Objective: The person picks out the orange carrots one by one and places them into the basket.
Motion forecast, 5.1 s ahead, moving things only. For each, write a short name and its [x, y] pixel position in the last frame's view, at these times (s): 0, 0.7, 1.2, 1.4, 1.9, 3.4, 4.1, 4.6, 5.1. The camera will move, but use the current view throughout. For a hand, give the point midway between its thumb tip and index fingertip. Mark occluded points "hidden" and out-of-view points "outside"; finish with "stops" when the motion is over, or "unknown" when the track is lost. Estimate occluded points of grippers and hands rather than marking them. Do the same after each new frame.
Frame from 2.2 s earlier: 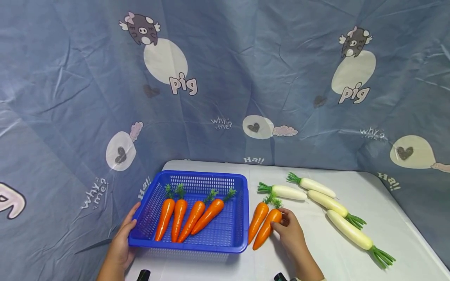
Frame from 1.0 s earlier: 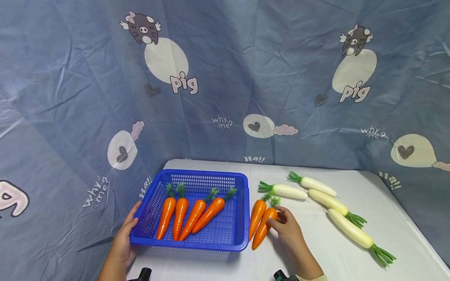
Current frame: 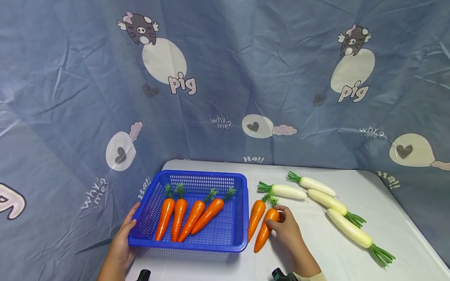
orange carrot: [266, 228] [268, 228] [271, 226] [270, 226] [269, 223] [260, 217] [252, 211] [246, 212] [241, 212]
right hand: [265, 214] [268, 214] [271, 212] [270, 211] [269, 209] [259, 201] [251, 196] [246, 196] [240, 196]

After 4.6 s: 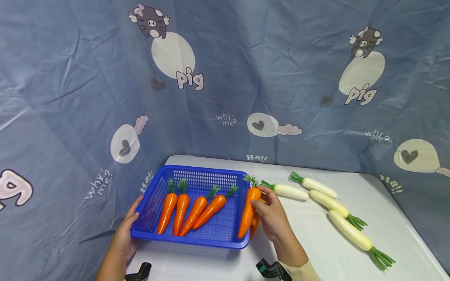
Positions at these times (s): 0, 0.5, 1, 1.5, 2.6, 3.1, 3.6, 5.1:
orange carrot: [249, 210] [243, 210] [237, 209] [232, 209] [208, 234] stops
right hand: [249, 194] [243, 194] [237, 193] [231, 193] [230, 193] [229, 193] [230, 193] [250, 196]

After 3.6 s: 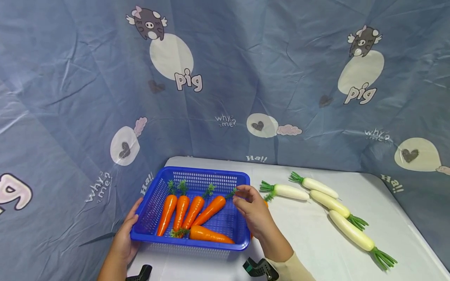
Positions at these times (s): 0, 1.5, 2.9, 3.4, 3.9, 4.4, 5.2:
right hand: [230, 194] [250, 197] [263, 208] [263, 209] [261, 207] [257, 205] [254, 205]

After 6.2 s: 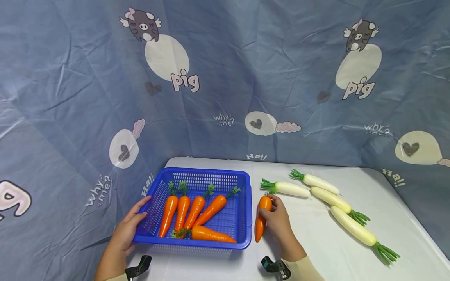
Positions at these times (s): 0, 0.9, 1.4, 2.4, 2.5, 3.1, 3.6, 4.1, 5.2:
orange carrot: [262, 216] [265, 210] [261, 203] [246, 198] [244, 200] [234, 202] [228, 203] [221, 205] [208, 214]
right hand: [259, 203] [263, 196] [260, 189] [243, 184] [241, 184] [230, 186] [225, 187] [218, 190] [214, 195]

